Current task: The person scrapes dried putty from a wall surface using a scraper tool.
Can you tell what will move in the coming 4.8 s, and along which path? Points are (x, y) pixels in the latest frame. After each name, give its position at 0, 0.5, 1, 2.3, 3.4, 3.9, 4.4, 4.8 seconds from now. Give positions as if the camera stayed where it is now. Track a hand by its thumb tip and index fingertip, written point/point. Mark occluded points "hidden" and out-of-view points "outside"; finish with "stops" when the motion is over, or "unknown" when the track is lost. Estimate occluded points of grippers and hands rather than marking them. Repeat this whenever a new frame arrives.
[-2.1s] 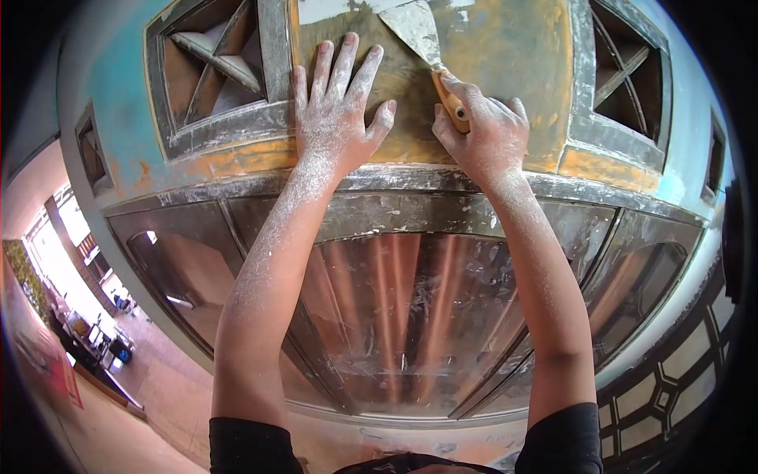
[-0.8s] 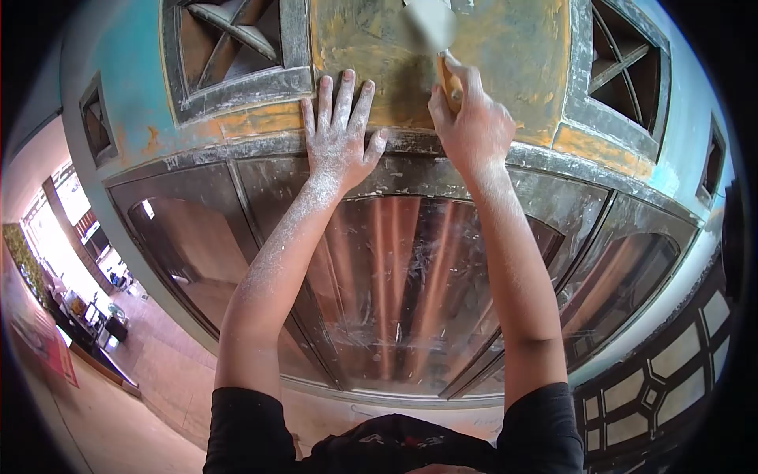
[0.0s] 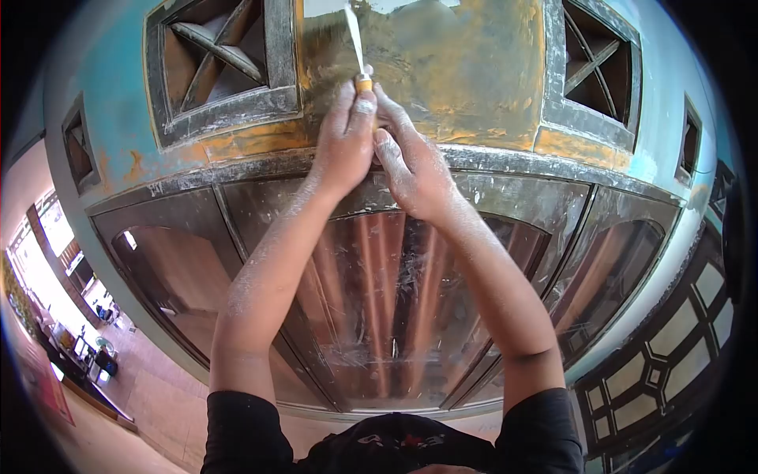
metal scraper with yellow wooden handle: (361, 69) (313, 31) (331, 0) outside outside outside outside outside
left hand: (365, 90)/(366, 71) (312, 76)/(308, 42) (345, 38)/outside (383, 17)/outside (344, 12)/outside (358, 44)/(345, 7) (363, 28)/outside outside
right hand: (387, 127)/(387, 88) (458, 12)/outside (459, 17)/outside (466, 20)/(469, 3) (467, 28)/(470, 16) (466, 31)/(470, 17) (495, 9)/outside (503, 6)/outside

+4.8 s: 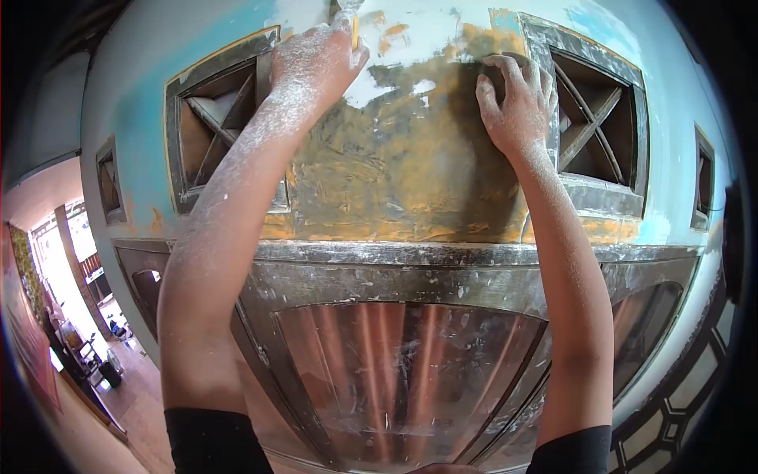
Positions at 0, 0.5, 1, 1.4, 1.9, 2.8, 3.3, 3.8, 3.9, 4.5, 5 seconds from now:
metal scraper with yellow wooden handle: (352, 15) hidden hidden hidden hidden outside outside hidden hidden hidden outside
left hand: (357, 50)/(334, 32) (357, 11)/outside (341, 1)/outside outside outside (329, 0)/outside outside outside outside outside (410, 17)/outside
right hand: (483, 79)/(491, 58) (485, 79)/(490, 65) (484, 80)/(490, 65) (474, 80)/(482, 50) (473, 80)/(481, 50) (475, 89)/(483, 55) (475, 92)/(483, 56) (477, 98)/(483, 61) (477, 98)/(483, 61) (478, 98)/(484, 62) (482, 101)/(487, 63)

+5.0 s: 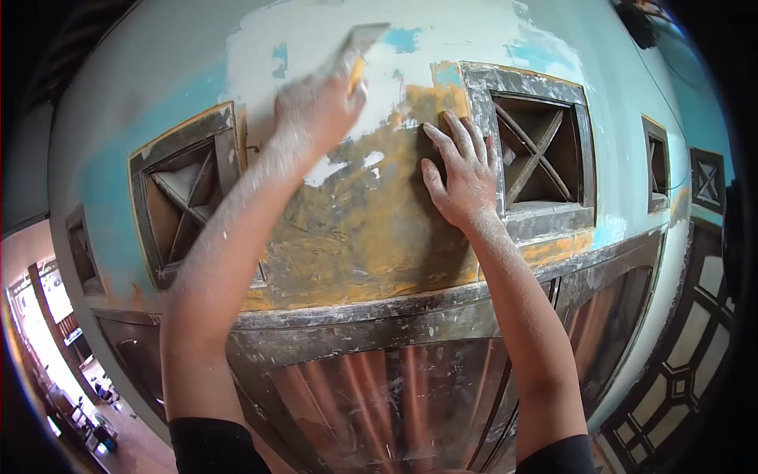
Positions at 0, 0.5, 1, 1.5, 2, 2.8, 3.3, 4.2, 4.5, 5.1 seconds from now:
metal scraper with yellow wooden handle: (359, 57) (390, 109) (404, 103) (496, 85) (481, 38) (495, 58) (514, 42) (520, 33) (504, 50) (443, 85)
left hand: (356, 90)/(341, 65) (376, 149)/(371, 110) (384, 166)/(381, 128) (396, 168)/(396, 120) (396, 170)/(394, 122) (391, 167)/(393, 121) (386, 168)/(392, 120) (386, 167)/(391, 121) (388, 165)/(392, 122) (394, 171)/(393, 128)
right hand: (428, 162)/(431, 124) (381, 153)/(389, 127) (412, 141)/(418, 109) (493, 108)/(504, 87) (479, 48)/(494, 41) (496, 65)/(510, 57) (512, 55)/(525, 47) (519, 39)/(527, 35) (497, 51)/(505, 46) (437, 90)/(455, 73)

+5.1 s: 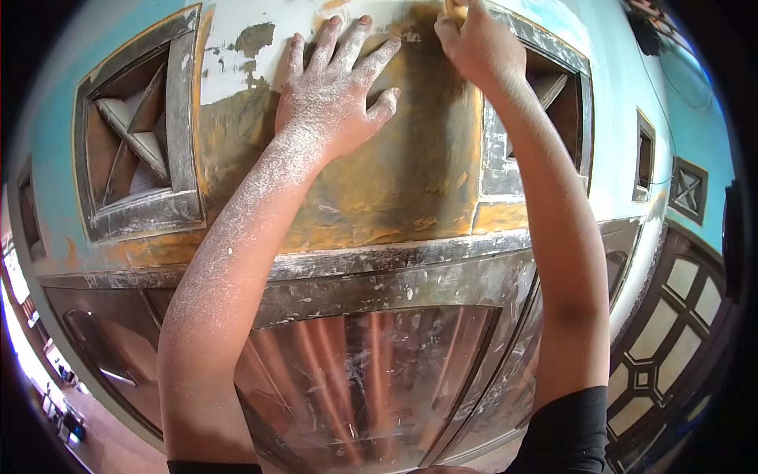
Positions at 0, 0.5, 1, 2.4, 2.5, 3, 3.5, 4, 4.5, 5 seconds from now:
metal scraper with yellow wooden handle: (455, 9) hidden hidden hidden outside outside outside outside (411, 17) (339, 1)
left hand: (385, 87)/(392, 37) (289, 3)/outside (281, 10)/outside (269, 26)/outside (267, 26)/outside unknown
right hand: (449, 11)/(470, 2) outside outside outside outside outside outside outside (401, 41)/(423, 23) (333, 25)/(344, 3)

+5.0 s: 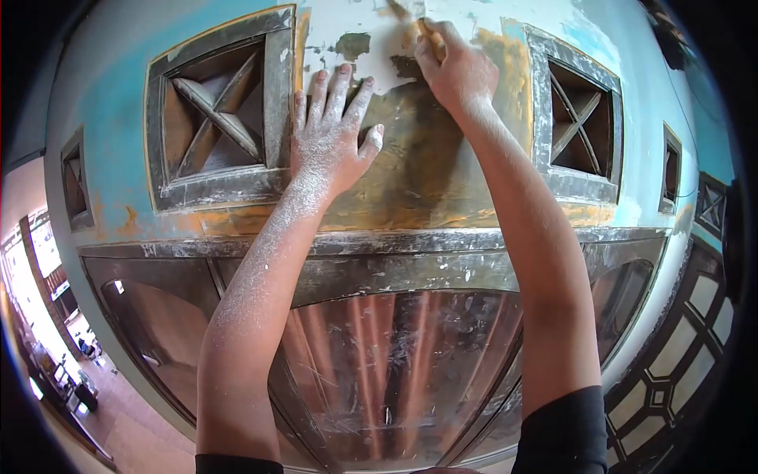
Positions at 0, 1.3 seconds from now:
metal scraper with yellow wooden handle: (423, 24) (394, 58)
right hand: (419, 43)/(426, 25) (398, 81)/(401, 61)

